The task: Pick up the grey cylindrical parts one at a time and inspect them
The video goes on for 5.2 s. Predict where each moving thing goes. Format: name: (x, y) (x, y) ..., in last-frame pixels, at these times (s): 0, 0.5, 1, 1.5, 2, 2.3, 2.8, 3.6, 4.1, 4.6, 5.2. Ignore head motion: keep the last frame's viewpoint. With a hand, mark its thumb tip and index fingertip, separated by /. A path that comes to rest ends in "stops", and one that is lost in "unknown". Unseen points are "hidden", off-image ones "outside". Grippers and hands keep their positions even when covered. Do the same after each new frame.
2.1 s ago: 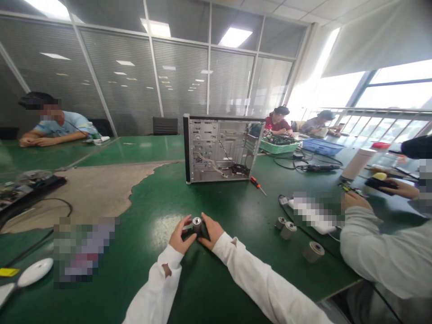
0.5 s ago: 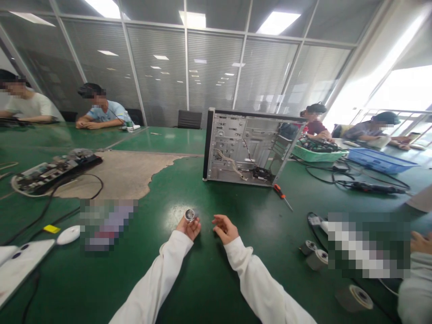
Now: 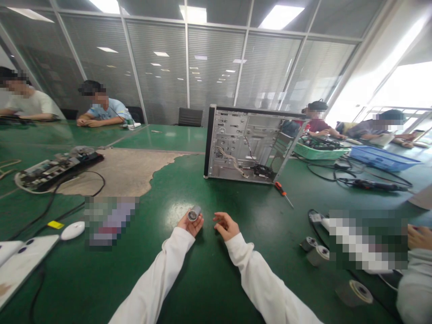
grey metal cylinder: (194, 214) (203, 214) (210, 219) (207, 213) (198, 210) (198, 212) (206, 227) (211, 227) (207, 224) (204, 221) (211, 228)
left hand: (191, 210)/(198, 212) (206, 218)/(200, 207) (211, 225)/(211, 219) (206, 221)/(200, 214) (195, 213)/(188, 209) (193, 213)/(193, 210) (204, 219)/(206, 214) (212, 235)/(210, 214) (208, 232)/(206, 212) (205, 232)/(204, 216) (203, 236)/(212, 222)
right hand: (218, 226)/(215, 215) (218, 226)/(215, 216) (218, 226)/(215, 217) (218, 227)/(214, 217) (217, 228)/(214, 218) (217, 228)/(214, 218) (217, 228)/(213, 219) (217, 225)/(214, 219) (222, 220)/(220, 218) (233, 226)/(229, 219) (223, 237)/(219, 219)

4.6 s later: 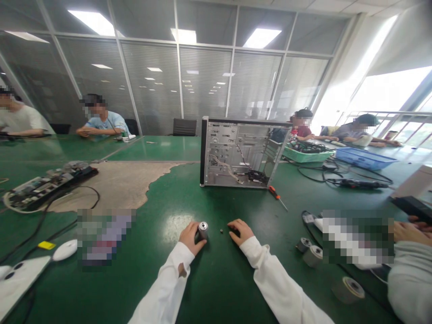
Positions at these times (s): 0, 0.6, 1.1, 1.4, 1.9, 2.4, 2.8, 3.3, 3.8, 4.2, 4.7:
grey metal cylinder: (203, 230) (210, 236) (261, 262) (319, 272) (325, 274) (325, 274) (325, 274) (325, 274) (325, 274) (323, 273) (320, 271)
small dark metal insert: (221, 231) (221, 231) (221, 231) (221, 231) (253, 240) (296, 251) (330, 267) (332, 267) hidden hidden hidden
left hand: (204, 241)/(202, 225) (202, 245)/(211, 231) (211, 245)/(217, 238) stops
right hand: (232, 233)/(227, 226) (222, 244)/(217, 226) (264, 269)/(259, 252) (312, 275)/(313, 258) (226, 236)/(219, 229) (298, 253)/(296, 250) (334, 266)/(335, 265) (337, 270)/(336, 268) (321, 252)/(321, 244) (303, 244)/(298, 233) (294, 236)/(297, 223)

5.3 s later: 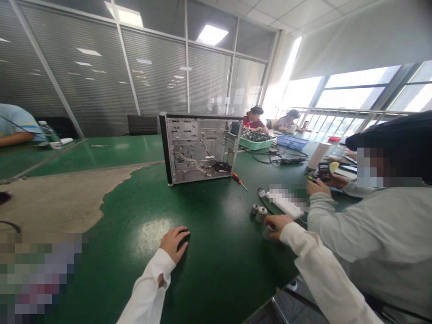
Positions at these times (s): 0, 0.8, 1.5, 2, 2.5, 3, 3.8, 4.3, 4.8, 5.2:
grey metal cylinder: (269, 231) (182, 228) (174, 224) (179, 226) (178, 225) (173, 223) (189, 224) (192, 225) (192, 226) (188, 226)
left hand: (185, 242)/(189, 234) (184, 234)/(184, 221) (170, 222)/(170, 220) (176, 221)/(180, 225) (169, 222)/(186, 226) (179, 224)/(169, 220) (185, 231)/(192, 222) (195, 235)/(197, 226) (195, 238)/(179, 217) (185, 238)/(190, 228)
right hand: (272, 235)/(265, 226) (199, 227)/(195, 212) (190, 223)/(189, 216) (183, 231)/(182, 219) (189, 222)/(187, 215) (190, 220)/(187, 217) (186, 234)/(186, 220) (192, 227)/(189, 216) (196, 229)/(189, 216) (195, 229)/(194, 211)

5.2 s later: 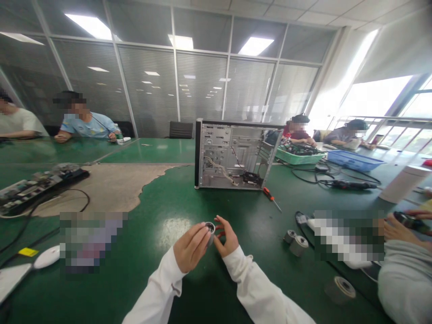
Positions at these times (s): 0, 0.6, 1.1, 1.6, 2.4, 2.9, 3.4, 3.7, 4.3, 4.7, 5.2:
grey metal cylinder: (209, 231) (204, 238) (204, 237) (202, 238) (197, 235) (198, 235) (199, 236) (208, 246) (286, 262) (318, 268) (318, 268)
small dark metal insert: hidden hidden hidden (204, 233) (226, 235) (226, 235) (226, 235) (226, 235) (226, 235) (226, 235) hidden
left hand: (205, 244)/(212, 234) (206, 237)/(203, 234) (206, 244)/(203, 229) (206, 244)/(205, 232) (194, 244)/(197, 230) (193, 244)/(198, 231) (199, 244)/(200, 234) (208, 256)/(208, 243) (208, 257)/(209, 233) stops
right hand: (216, 237)/(217, 217) (206, 248)/(203, 234) (211, 247)/(205, 231) (208, 233)/(205, 231) (234, 225)/(233, 219) (232, 228)/(231, 223) (219, 239)/(218, 225) (211, 256)/(207, 238) (284, 265)/(286, 245) (250, 266)/(243, 245) (243, 248)/(236, 248)

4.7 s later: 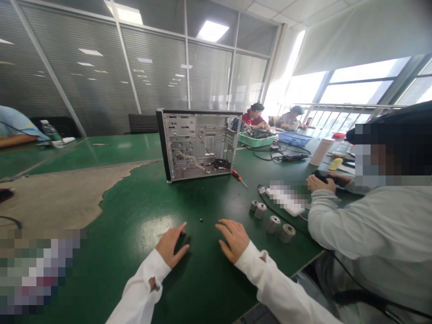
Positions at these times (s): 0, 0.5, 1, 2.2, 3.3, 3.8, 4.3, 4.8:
grey metal cylinder: (288, 233) (288, 233) (288, 233) (284, 233) (175, 222) (173, 217) (171, 219) (175, 221)
left hand: (187, 245)/(186, 225) (187, 245)/(187, 226) (186, 243)/(187, 225) (186, 244)/(187, 226) (179, 234)/(173, 215) (177, 224)/(174, 212) (168, 217)/(168, 213) (172, 221)/(173, 217)
right hand: (224, 241)/(217, 225) (218, 228)/(212, 229) (283, 217)/(277, 210) (281, 223)/(277, 212) (192, 232)/(190, 212) (184, 228)/(179, 209) (180, 230)/(178, 209) (180, 229)/(175, 214)

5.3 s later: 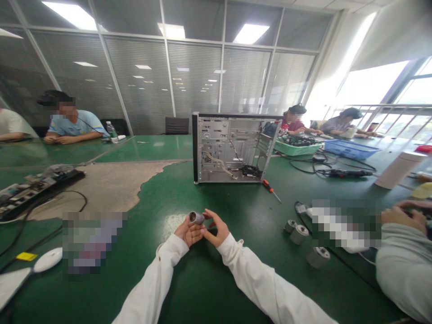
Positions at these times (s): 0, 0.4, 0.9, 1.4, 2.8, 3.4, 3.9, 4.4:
grey metal cylinder: (196, 218) (197, 218) (199, 219) (205, 221) (213, 215) (209, 220) (206, 221) (205, 222)
left hand: (190, 215)/(201, 222) (196, 220)/(193, 214) (201, 229)/(194, 210) (200, 228)/(208, 219) (201, 229)/(200, 211) (207, 230)/(200, 213) (207, 230)/(198, 214) (207, 234)/(197, 213)
right hand: (204, 233)/(206, 210) (205, 230)/(206, 211) (205, 229)/(206, 214) (211, 216)/(208, 218) (224, 214)/(212, 210) (215, 223)/(213, 211) (210, 231)/(212, 211) (210, 237)/(213, 209)

